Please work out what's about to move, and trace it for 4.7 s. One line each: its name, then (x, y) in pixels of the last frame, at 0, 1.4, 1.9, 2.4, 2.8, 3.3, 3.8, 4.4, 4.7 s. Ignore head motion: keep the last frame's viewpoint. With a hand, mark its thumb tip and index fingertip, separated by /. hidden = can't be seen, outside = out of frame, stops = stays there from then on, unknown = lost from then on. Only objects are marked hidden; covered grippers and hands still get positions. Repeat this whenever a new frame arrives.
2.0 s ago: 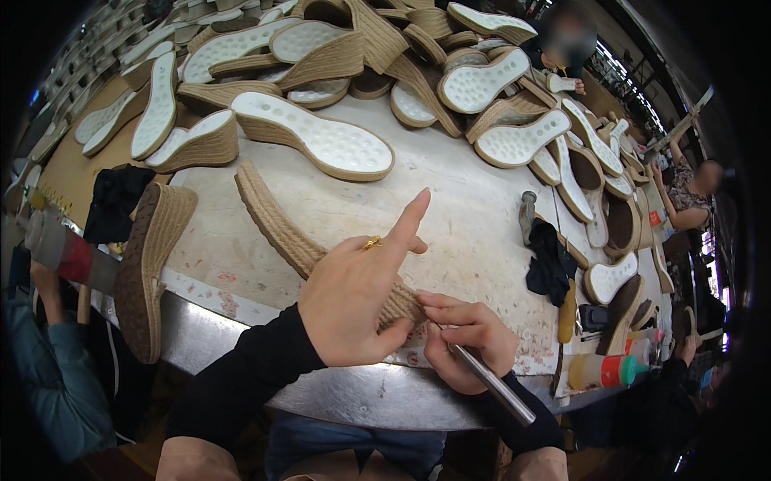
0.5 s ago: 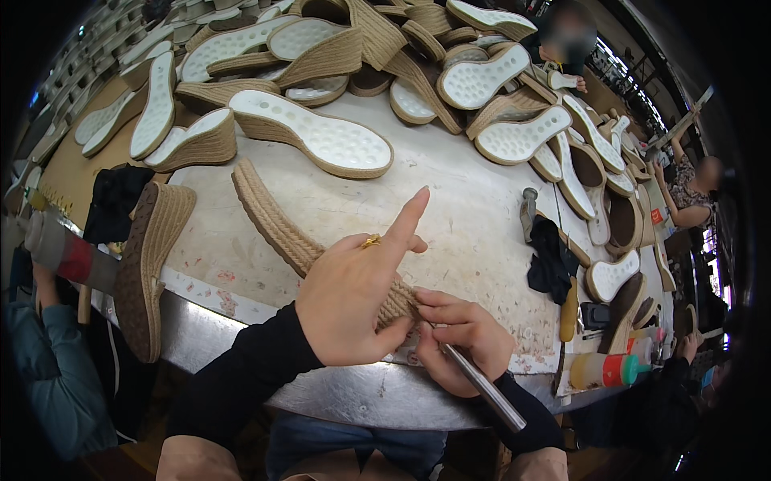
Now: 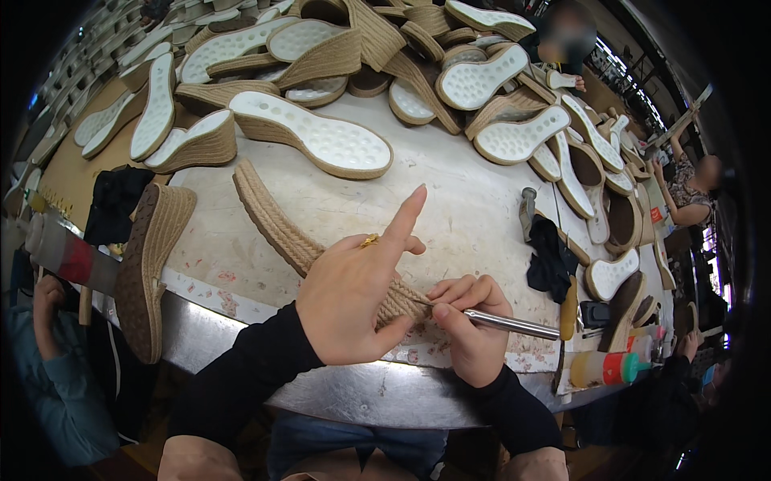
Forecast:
steel-handled awl: (501, 322) (476, 380) (455, 394) (469, 382) (466, 384) (466, 380) (484, 358) (492, 350) (506, 319)
right hand: (435, 309)/(458, 313) (418, 329)/(436, 334) (409, 327)/(428, 338) (412, 326)/(434, 333) (412, 323)/(435, 332) (414, 322)/(435, 329) (423, 319)/(445, 328) (424, 315)/(444, 319) (434, 305)/(454, 305)

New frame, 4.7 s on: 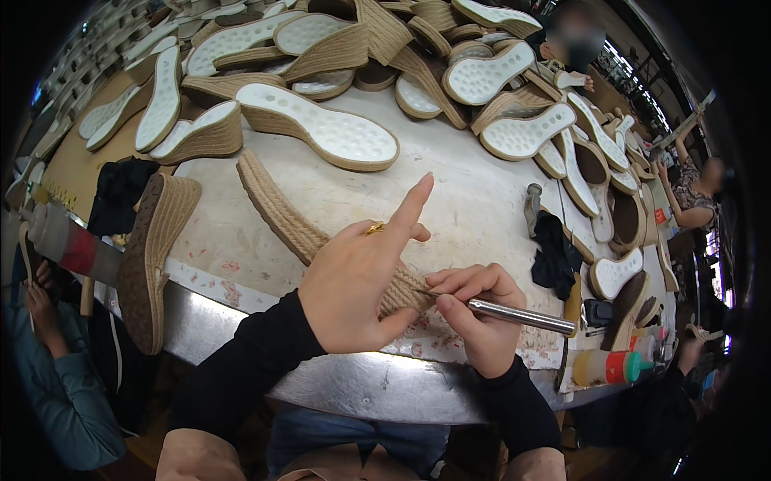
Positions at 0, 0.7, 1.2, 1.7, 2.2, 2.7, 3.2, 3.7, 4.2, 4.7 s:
steel-handled awl: (511, 314) (511, 299) (483, 356) (482, 359) (472, 371) (471, 368) (503, 313) (478, 359) (502, 313) (502, 318)
right hand: (439, 299)/(458, 298) (446, 291)/(466, 291) (421, 317)/(441, 322) (422, 311)/(447, 317) (412, 316)/(435, 323) (411, 313)/(435, 320) (435, 295)/(455, 293) (417, 310)/(437, 318) (431, 291)/(454, 294) (433, 298)/(454, 299)

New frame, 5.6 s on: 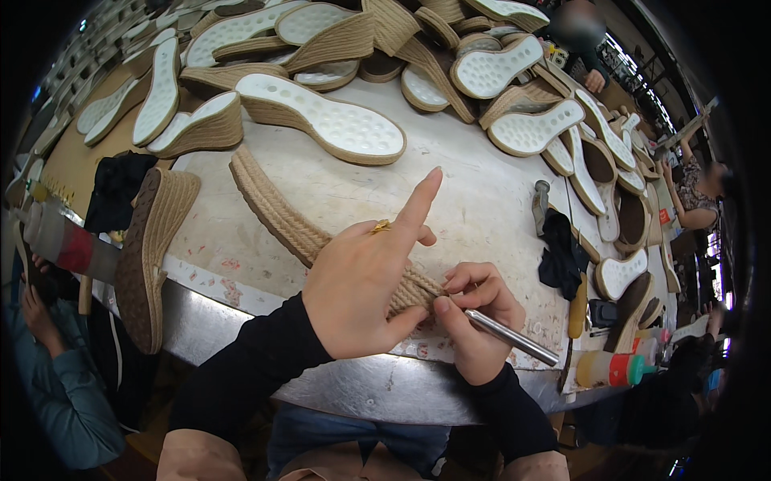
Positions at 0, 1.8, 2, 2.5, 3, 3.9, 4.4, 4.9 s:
steel-handled awl: (502, 332) (486, 362) (481, 359) (505, 326) (510, 268) (497, 320) (496, 319) (498, 313)
right hand: (434, 303)/(457, 311) (423, 317)/(448, 325) (421, 312)/(446, 321) (433, 297)/(453, 304) (440, 275)/(460, 264) (431, 295)/(458, 302) (431, 297)/(452, 300) (436, 291)/(453, 296)

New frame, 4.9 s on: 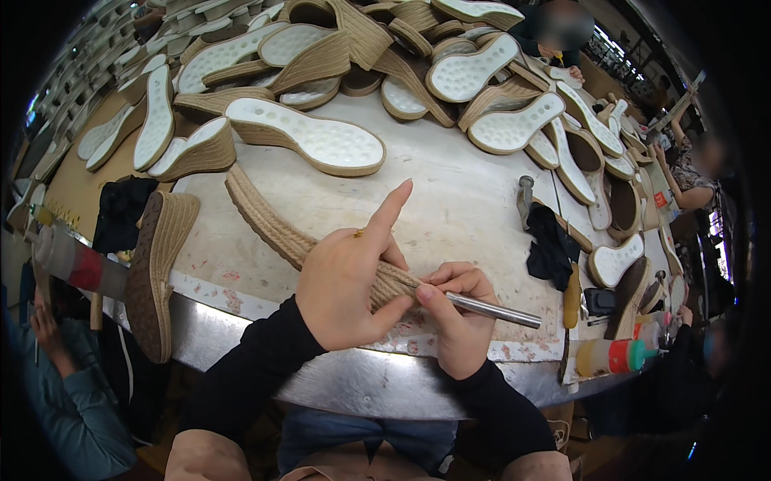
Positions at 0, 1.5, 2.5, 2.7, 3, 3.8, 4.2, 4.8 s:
jute-wrapped wedge sole: (305, 250) (307, 252) (305, 252) (306, 252) (305, 253) (301, 261) (309, 276) (311, 277)
steel-handled awl: (483, 308) (473, 338) (470, 339) (481, 318) (496, 295) (476, 327) (494, 341) (482, 340)
left hand: (402, 299)/(402, 181) (397, 300)/(399, 178) (399, 298)/(397, 178) (400, 296)/(399, 177) (396, 301)/(403, 183) (405, 306)/(417, 214) (411, 331)/(430, 232) (415, 331)/(429, 224)
right hand: (421, 290)/(439, 294) (408, 302)/(417, 297) (408, 300)/(419, 299) (412, 294)/(425, 295) (437, 283)/(445, 285) (417, 294)/(432, 310) (441, 320)/(453, 324) (424, 316)/(439, 317)

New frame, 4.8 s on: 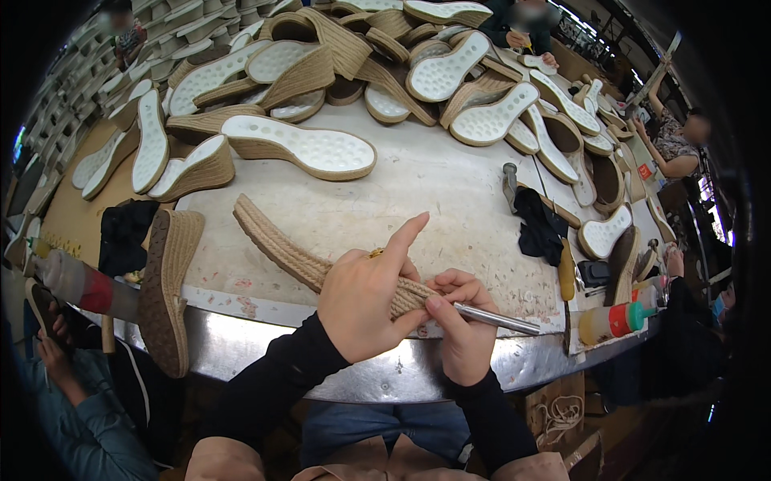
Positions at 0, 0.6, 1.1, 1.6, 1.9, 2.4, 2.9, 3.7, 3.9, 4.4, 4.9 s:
jute-wrapped wedge sole: (320, 275) (321, 272) (317, 274) (337, 280) (337, 280) (366, 276) (347, 271) (345, 272) (345, 273) (348, 273) (373, 281)
steel-handled awl: (485, 316) (487, 319) (484, 310) (510, 301) (545, 315) (512, 278) (495, 327) (493, 322) (503, 301) (505, 307) (485, 216)
left hand: (422, 315)/(424, 214) (418, 319)/(423, 214) (417, 319)/(426, 227) (411, 295)/(408, 203) (268, 227)/(216, 179) (353, 250)/(298, 177) (393, 294)/(398, 275) (396, 298)/(394, 284) (396, 298)/(394, 283) (399, 298)/(396, 285) (349, 255)/(293, 184)
right hand: (429, 300)/(443, 300) (431, 303)/(445, 305) (429, 294)/(439, 302) (471, 280)/(476, 288) (505, 286)/(512, 291) (447, 266)/(464, 264) (425, 302)/(446, 303) (425, 299)/(449, 300) (429, 296)/(451, 293) (435, 293)/(458, 287) (488, 245)/(496, 234)

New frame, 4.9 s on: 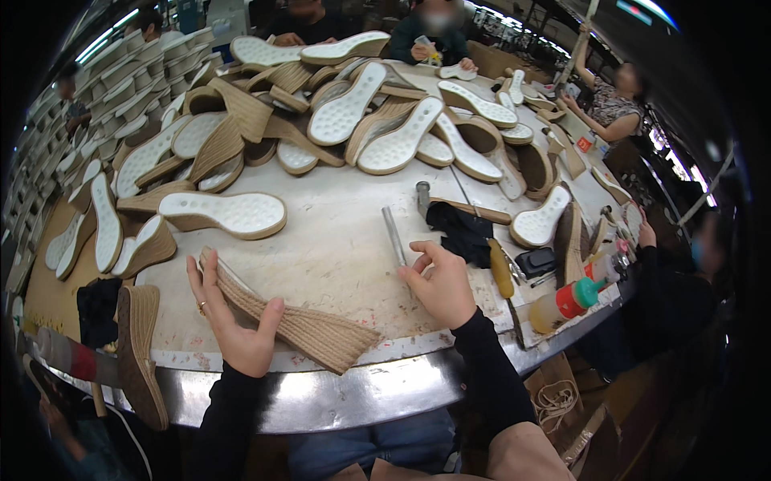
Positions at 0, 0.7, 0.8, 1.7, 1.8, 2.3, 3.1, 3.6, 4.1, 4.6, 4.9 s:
steel-handled awl: (395, 239) (429, 242) stops
small metal nippers: (542, 280) (511, 245) (517, 239) (368, 328) (361, 333) (361, 332) (362, 325) (358, 296) (362, 333) (359, 330) (370, 279)
right hand: (407, 266)/(414, 253) (517, 238)/(517, 248) (528, 232)/(518, 245) (386, 307)/(389, 336) (375, 310)/(382, 339) (362, 313)/(376, 341) (354, 321)/(375, 346) (367, 277)/(375, 311) (358, 321)/(379, 351) (356, 326)/(378, 353) (382, 259)/(389, 297)

